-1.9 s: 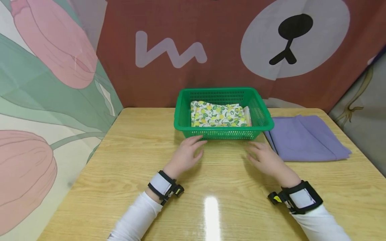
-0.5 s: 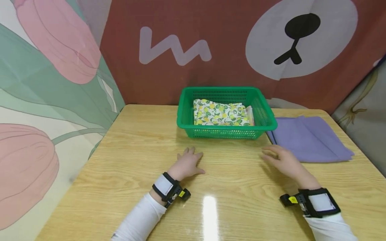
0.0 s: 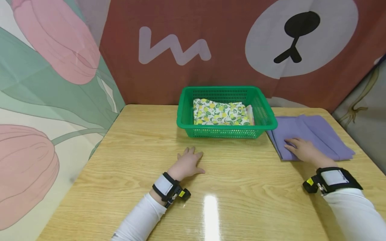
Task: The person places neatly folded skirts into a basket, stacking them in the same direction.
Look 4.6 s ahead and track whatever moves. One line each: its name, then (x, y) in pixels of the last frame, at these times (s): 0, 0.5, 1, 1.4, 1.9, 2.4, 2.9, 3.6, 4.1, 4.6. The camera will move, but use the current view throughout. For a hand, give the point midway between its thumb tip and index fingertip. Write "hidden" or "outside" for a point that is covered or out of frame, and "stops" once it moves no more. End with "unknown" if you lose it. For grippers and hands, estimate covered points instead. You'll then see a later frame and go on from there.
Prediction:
folded purple skirt: (308, 137) (308, 137) (308, 137) (310, 139) (312, 147) (307, 157) (302, 165) (290, 169) (277, 169) (264, 168)
right hand: (287, 144) (289, 144) (290, 144) (291, 147) (292, 152) (285, 165) (277, 173) (261, 175) (248, 175) (237, 173)

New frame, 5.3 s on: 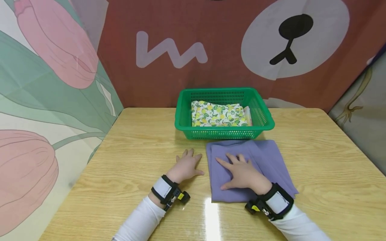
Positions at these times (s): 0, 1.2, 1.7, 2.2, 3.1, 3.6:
folded purple skirt: (249, 169) (238, 169) stops
left hand: (205, 164) (205, 164) (204, 164) (204, 163) (214, 158) (219, 166)
right hand: (220, 173) (213, 167) (249, 163) (269, 156) (262, 163) (259, 162)

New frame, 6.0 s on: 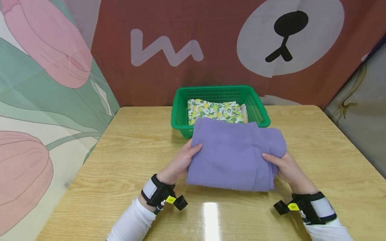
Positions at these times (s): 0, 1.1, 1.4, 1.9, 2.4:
folded purple skirt: (235, 154) (228, 105) (226, 101) (224, 103) (222, 104)
left hand: (204, 140) (192, 103) (190, 100) (193, 99) (194, 103)
right hand: (264, 146) (258, 99) (255, 94) (252, 98) (248, 104)

